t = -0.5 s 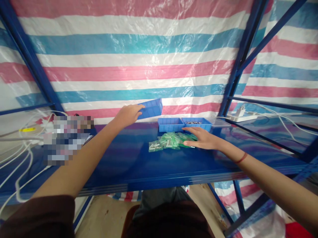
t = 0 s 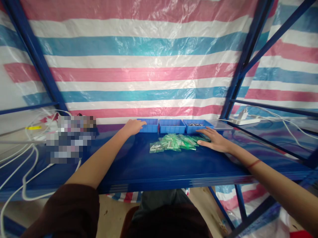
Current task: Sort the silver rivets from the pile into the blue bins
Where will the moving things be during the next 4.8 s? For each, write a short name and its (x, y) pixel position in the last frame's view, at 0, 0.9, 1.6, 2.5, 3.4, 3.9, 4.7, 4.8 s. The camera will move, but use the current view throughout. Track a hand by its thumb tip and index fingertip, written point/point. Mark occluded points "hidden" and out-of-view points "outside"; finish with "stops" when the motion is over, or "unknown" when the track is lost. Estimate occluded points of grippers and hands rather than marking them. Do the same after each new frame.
blue plastic bin: (172, 126) (172, 126) (172, 126) (171, 114) (181, 129) (175, 131) (178, 133) (179, 134)
pile of small green bags: (174, 143) (177, 141) (164, 141) (175, 143) (166, 143) (171, 147) stops
bunch of silver rivets: hidden hidden hidden hidden (176, 136) (176, 139) (175, 145) (175, 145)
left hand: (141, 127)/(145, 126) (171, 141)/(171, 135) (169, 135)/(165, 121) (173, 143)/(171, 134) (168, 133)/(167, 128) (171, 138)/(170, 129) (176, 147)/(178, 146) (177, 148)/(179, 146)

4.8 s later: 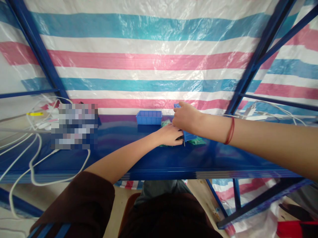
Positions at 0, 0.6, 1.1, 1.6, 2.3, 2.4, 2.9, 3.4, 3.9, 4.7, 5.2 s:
blue plastic bin: (186, 126) (194, 126) (202, 113) (178, 99) (177, 117) stops
blue plastic bin: (207, 120) (207, 120) (207, 120) (207, 120) (207, 120) (207, 120) (207, 120) (205, 120) (214, 117) (204, 118) (188, 115)
bunch of silver rivets: (180, 138) (182, 139) (188, 138) stops
bunch of dark silver rivets: (204, 118) (204, 118) (204, 118) (204, 118) (204, 118) (204, 118) (201, 118) (200, 118) (210, 116) (195, 123) (180, 129)
left hand: (182, 140)/(184, 138) (186, 144)/(186, 137) (183, 123)/(180, 123) (186, 133)/(182, 130) (159, 117)/(159, 117) (158, 118)/(158, 119) (161, 118)/(160, 118) (169, 120)/(167, 118) (180, 125)/(178, 117) (187, 140)/(180, 123) (186, 142)/(180, 119)
right hand: (169, 126)/(173, 127) (176, 123)/(185, 125) (193, 108)/(197, 109) (184, 104)/(181, 101) (181, 119)/(177, 117) (182, 120)/(177, 118) (182, 120)/(179, 117) (209, 117)/(215, 117) (226, 110)/(227, 114) (204, 100)/(208, 100) (185, 99)/(188, 99)

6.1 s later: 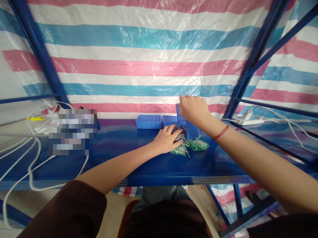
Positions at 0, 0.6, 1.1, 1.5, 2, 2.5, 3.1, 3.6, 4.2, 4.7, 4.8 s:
blue plastic bin: (188, 122) (194, 120) (205, 103) (206, 122) (202, 123) (203, 123) (203, 123) (206, 124) stops
bunch of dark silver rivets: (181, 135) (186, 137) (187, 138) (182, 134) (182, 134) (182, 134) (182, 134) (182, 134) (178, 138) stops
left hand: (182, 141)/(183, 130) (187, 142)/(190, 135) (187, 145)/(189, 135) (184, 140)/(194, 140) (185, 140)/(188, 143) (198, 160)/(203, 158) (201, 167)/(199, 167) (202, 161)/(200, 162) (174, 131)/(173, 127) stops
right hand: (179, 105)/(183, 103) (182, 106)/(183, 105) (215, 91)/(217, 92) (217, 117)/(219, 121) (209, 120)/(212, 123) unknown

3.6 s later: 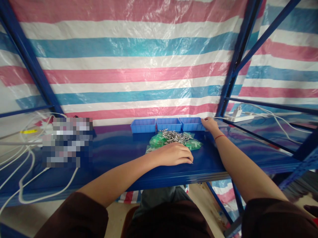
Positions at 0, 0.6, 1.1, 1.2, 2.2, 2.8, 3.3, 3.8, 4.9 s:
left hand: (192, 160)/(192, 161) (167, 133)/(167, 130) (168, 132)/(168, 130) (168, 132)/(168, 129) (167, 129)/(165, 123) (163, 131)/(164, 130) (143, 132)/(146, 132) (139, 135)/(141, 134) (150, 135)/(155, 133)
right hand: (202, 120)/(204, 120) (168, 133)/(167, 133) (168, 129)/(168, 134) (168, 129)/(169, 134) (158, 116)/(159, 122) (169, 126)/(171, 130) (173, 128)/(176, 132) (171, 132)/(172, 133) (173, 134)/(172, 131)

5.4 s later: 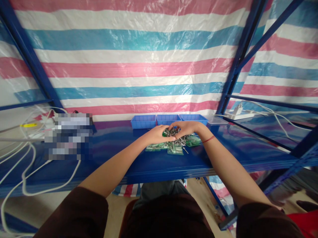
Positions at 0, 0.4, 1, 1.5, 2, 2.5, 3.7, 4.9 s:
small green bag of parts: hidden hidden hidden hidden hidden hidden (167, 128) (163, 116)
left hand: (174, 138)/(171, 127) (173, 135)/(172, 132) (165, 129)/(167, 128) (164, 129)/(164, 128) (174, 141)/(174, 132) (168, 132)/(170, 127) (169, 130)/(167, 126) (164, 119)/(162, 116)
right hand: (175, 141)/(168, 132) (175, 136)/(171, 132) (180, 130)/(176, 127) (177, 140)/(171, 132) (178, 132)/(174, 131) (176, 126)/(173, 125) unknown

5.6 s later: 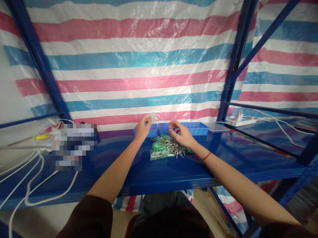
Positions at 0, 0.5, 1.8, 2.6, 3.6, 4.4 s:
small green bag of parts: hidden (159, 146) (168, 126) (151, 120) hidden hidden
left hand: (152, 121)/(151, 118) (145, 126)/(146, 127) (162, 131)/(168, 127) (151, 122)/(146, 116) (166, 129)/(166, 131) (164, 123)/(167, 131)
right hand: (170, 131)/(168, 124) (160, 152)/(156, 144) (170, 129)/(170, 123) (166, 137)/(161, 133) (169, 127)/(172, 135) (172, 130)/(169, 130)

